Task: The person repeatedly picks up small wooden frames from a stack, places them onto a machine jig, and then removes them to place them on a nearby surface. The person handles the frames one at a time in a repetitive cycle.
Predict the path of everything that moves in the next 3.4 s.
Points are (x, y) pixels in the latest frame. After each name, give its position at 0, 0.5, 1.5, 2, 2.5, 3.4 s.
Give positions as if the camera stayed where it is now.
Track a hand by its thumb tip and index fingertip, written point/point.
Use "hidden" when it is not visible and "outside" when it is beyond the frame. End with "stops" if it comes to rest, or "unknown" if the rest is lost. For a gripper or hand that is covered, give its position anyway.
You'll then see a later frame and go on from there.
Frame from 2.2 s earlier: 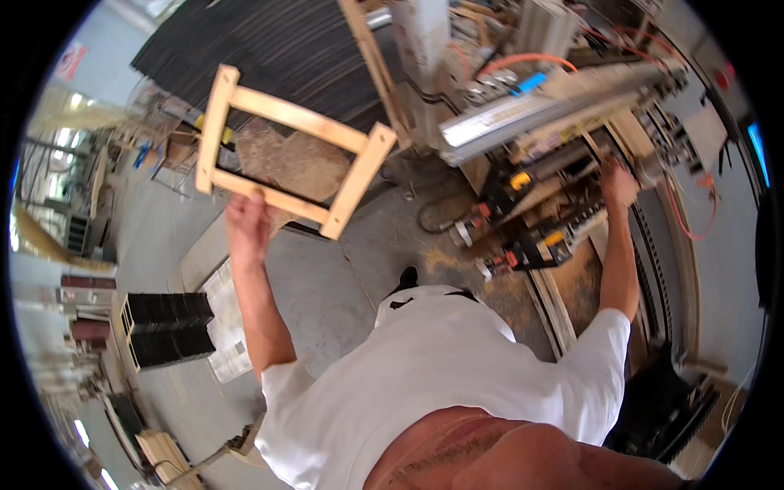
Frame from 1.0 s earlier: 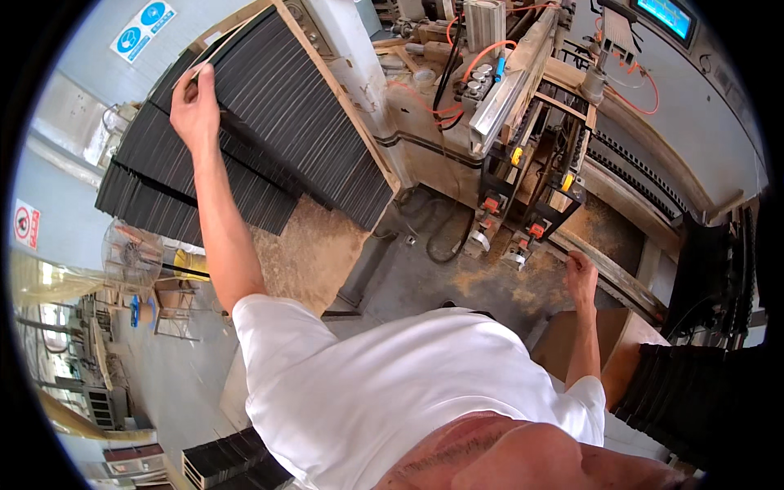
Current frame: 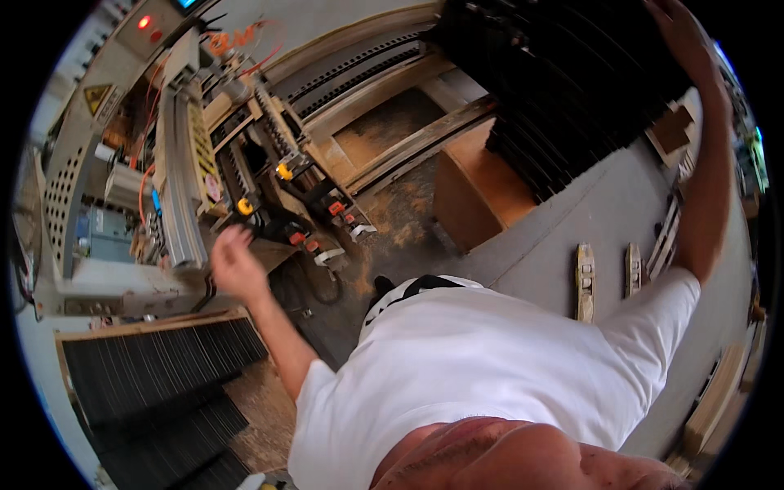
small wooden frame: (233, 122) (233, 122) (272, 225) (279, 253) (280, 266) (100, 459)
small wooden frame: hidden outside (234, 140) (230, 127) stops
left hand: (229, 238)/(228, 231) (236, 143)/(243, 147) (283, 250)/(284, 245) (294, 273)/(295, 272) (296, 283)/(297, 284) (113, 489)/(112, 483)

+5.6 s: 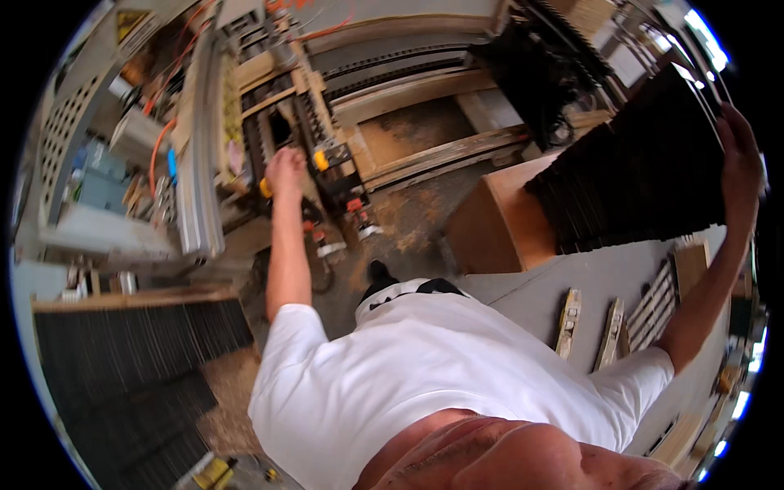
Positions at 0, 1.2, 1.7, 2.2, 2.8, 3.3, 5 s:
small wooden frame: (266, 91) (300, 191) (291, 261) (292, 263) (249, 294) hidden hidden
small wooden frame: hidden (277, 110) (266, 99) stops
left hand: (285, 150)/(288, 147) (298, 224)/(301, 218) (297, 291)/(300, 288) (299, 289)/(301, 288) (265, 342)/(261, 336) unknown

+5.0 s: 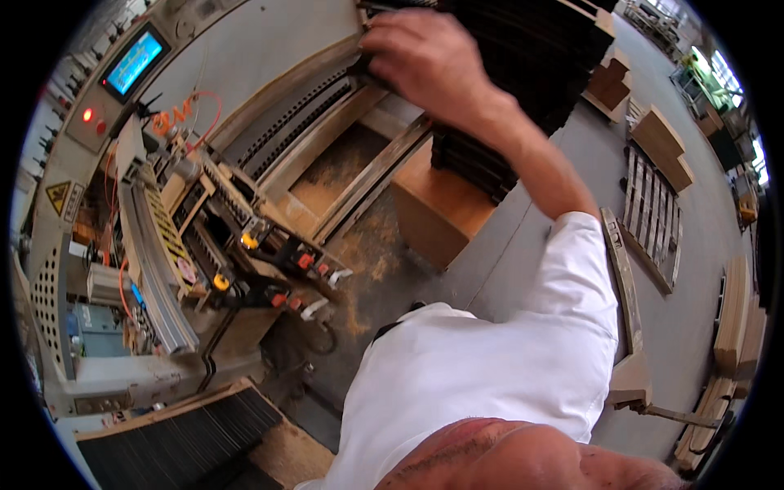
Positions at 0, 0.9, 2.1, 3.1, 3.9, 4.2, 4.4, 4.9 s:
small wooden frame: (190, 202) (190, 202) (259, 296) (279, 337) (293, 372) (333, 442) (340, 470) (327, 475)
small wooden frame: hidden outside (203, 215) (189, 207) stops
left hand: (132, 488)/(129, 482) (200, 229)/(209, 232) (276, 322)/(279, 317) (298, 351)/(302, 351) (312, 378)/(316, 375) (347, 447)/(348, 443) (351, 475)/(352, 471) (343, 479)/(342, 473)
right hand: (385, 63)/(375, 46) (460, 6)/outside (217, 228)/(211, 227) (201, 215)/(195, 217) (200, 209)/(194, 209) (199, 255)/(193, 250) (287, 347)/(279, 348) (324, 372)/(317, 368)

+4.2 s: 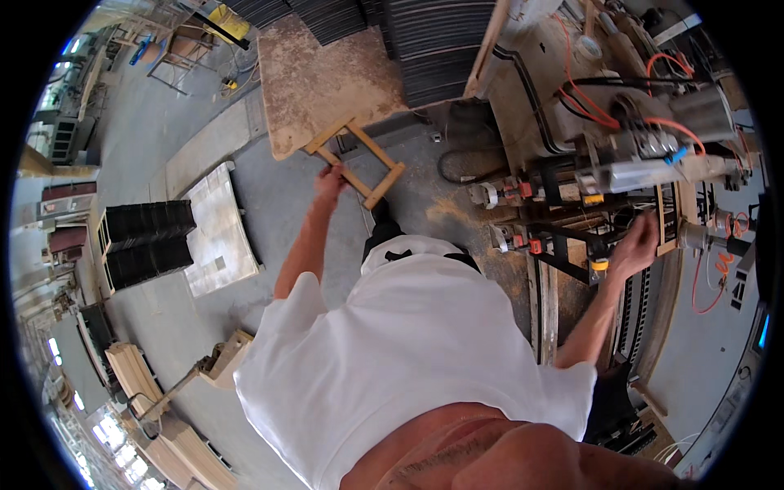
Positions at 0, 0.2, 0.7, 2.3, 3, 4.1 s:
small wooden frame: (354, 162) (315, 137) (316, 118) (474, 411) (474, 411) hidden
tall stack of black-edged frames: (441, 49) (441, 49) (441, 49) (441, 49) (441, 49) (469, 15)
left hand: (339, 163)/(342, 164) (303, 138)/(308, 140) (303, 126)/(310, 128) (487, 382)/(486, 381) (444, 293)/(439, 289) (400, 67)/(397, 61)
right hand: (637, 216)/(645, 211) (488, 206)/(493, 193) (434, 199)/(443, 192) (361, 365)/(361, 364) (401, 334)/(401, 331) (463, 101)/(464, 98)

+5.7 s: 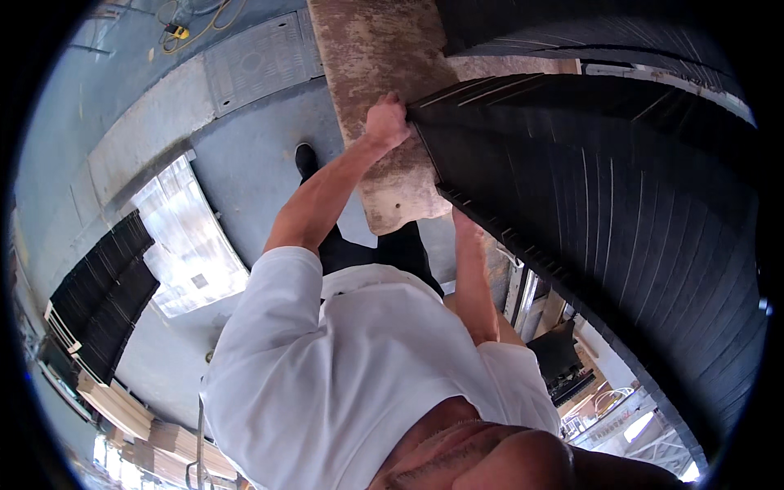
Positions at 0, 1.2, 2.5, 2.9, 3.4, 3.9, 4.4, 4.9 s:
small wooden frame: (512, 390) (512, 390) (512, 390) (512, 390) (516, 388) (544, 361) (562, 304) (564, 250)
tall stack of black-edged frames: (600, 208) (531, 10) (670, 140) stops
left hand: (404, 122)/(404, 108) (327, 41)/(322, 33) (281, 191)/(278, 189) (386, 234)/(381, 233) (463, 256)/(461, 251) (529, 318)/(522, 311) (548, 290)/(549, 290) (552, 224)/(555, 227)
right hand: (458, 184)/(481, 172) (414, 95)/(408, 80) (441, 189)/(428, 181) (524, 366)/(526, 357) (504, 378)/(502, 382) (519, 356)/(526, 357) (535, 354)/(544, 355) (505, 302)/(510, 295)

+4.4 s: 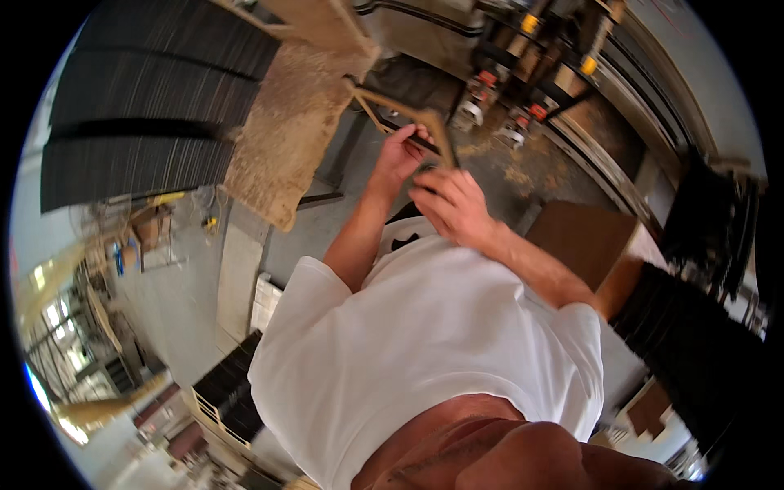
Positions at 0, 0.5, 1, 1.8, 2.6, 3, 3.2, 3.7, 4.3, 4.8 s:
small wooden frame: (402, 122) (298, 115) (323, 91) (334, 70) (339, 64) stops
small wooden frame: outside outside outside outside outside outside outside (571, 39) (456, 85) (428, 128)
small wooden frame: hidden hidden hidden hidden hidden hidden (749, 196) (602, 10) outside outside
left hand: (415, 129)/(424, 127) (319, 106)/(328, 101) (320, 98)/(320, 105) (345, 86)/(347, 89) (449, 93)/(451, 89) (578, 4)/(571, 7) outside (539, 57)/(540, 60) (427, 121)/(430, 122) (411, 152)/(412, 153)
right hand: (431, 201)/(424, 190) (479, 185)/(484, 174) (485, 206)/(491, 206) (498, 193)/(506, 192) (722, 397)/(730, 389) unknown

